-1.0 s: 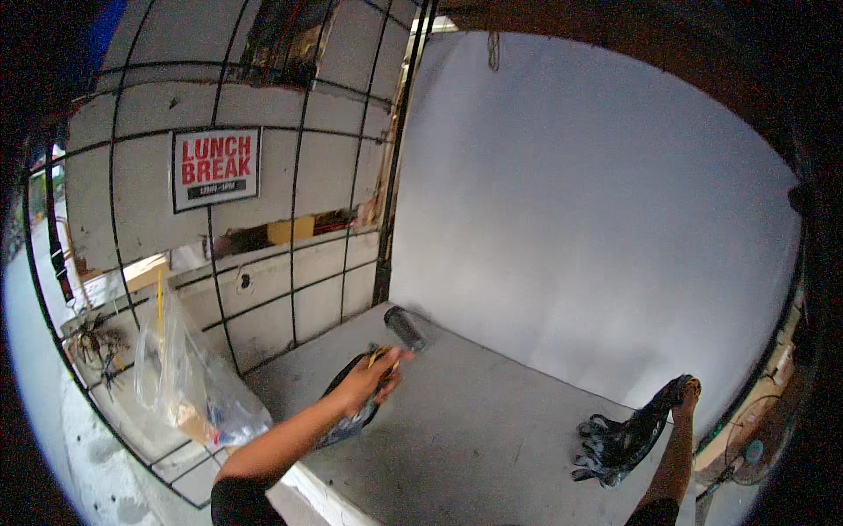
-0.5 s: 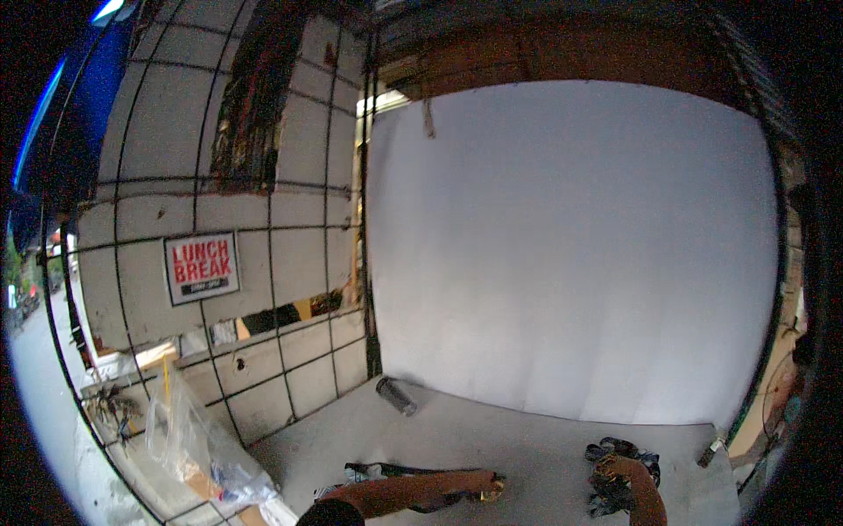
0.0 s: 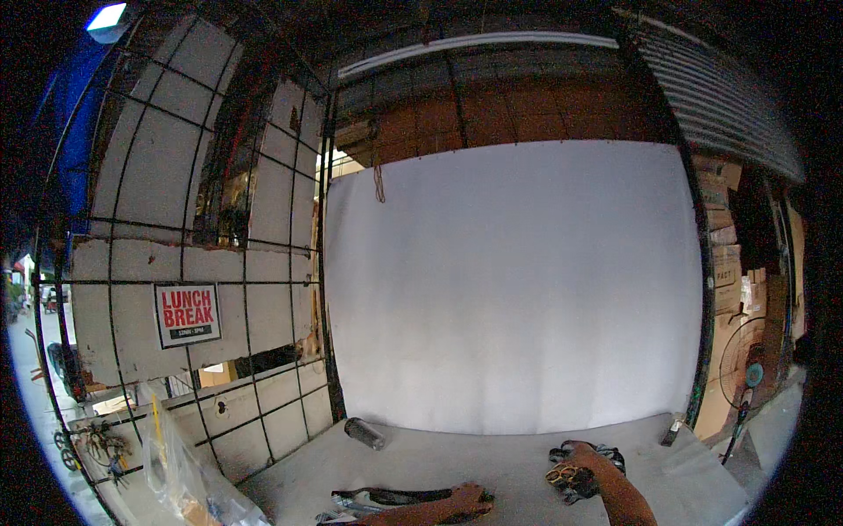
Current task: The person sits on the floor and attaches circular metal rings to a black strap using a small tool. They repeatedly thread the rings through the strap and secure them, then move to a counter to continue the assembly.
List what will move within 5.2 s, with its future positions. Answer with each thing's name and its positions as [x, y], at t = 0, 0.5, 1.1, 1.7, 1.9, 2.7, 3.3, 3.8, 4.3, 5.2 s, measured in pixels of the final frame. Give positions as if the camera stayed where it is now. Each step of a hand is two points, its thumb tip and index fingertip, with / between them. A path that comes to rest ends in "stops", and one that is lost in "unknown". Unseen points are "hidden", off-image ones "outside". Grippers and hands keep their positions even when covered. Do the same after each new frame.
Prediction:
red strap: hidden hidden [255, 222] [255, 213] [258, 220] [248, 243] hidden hidden hidden hidden
left hand: [492, 507]/[479, 496] [269, 274]/[263, 252] [242, 203]/[240, 198] [252, 183]/[253, 175] [257, 181]/[258, 173] [247, 188]/[246, 187] [245, 425]/[207, 373] outside [461, 445]/[473, 414] [484, 454]/[507, 485]
right hand: [558, 462]/[564, 448] [501, 483]/[486, 473] [319, 468]/[306, 458] [294, 477]/[281, 462] [299, 475]/[287, 461] unknown

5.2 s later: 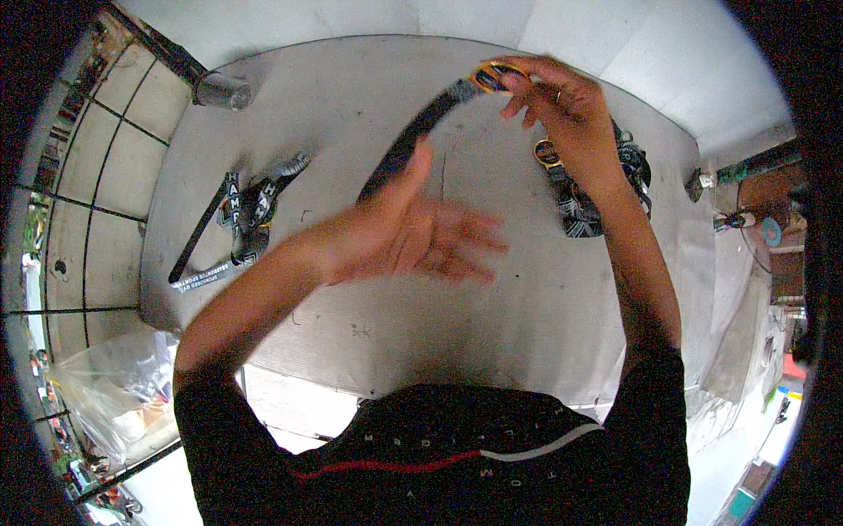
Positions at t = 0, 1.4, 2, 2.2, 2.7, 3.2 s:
gold medal with black CHAMPION lanyard: [424, 125] [389, 175] [385, 175] [388, 183] [385, 184] [376, 178]
left hand: [416, 143]/[476, 227] [418, 54]/[400, 52] [418, 116]/[405, 79] [423, 127]/[409, 89] [423, 141]/[406, 99] [416, 140]/[403, 95]
right hand: [505, 91]/[491, 76] [395, 304]/[376, 290] [389, 301]/[377, 283] [389, 298]/[377, 281] [387, 292]/[375, 278] [525, 157]/[536, 138]

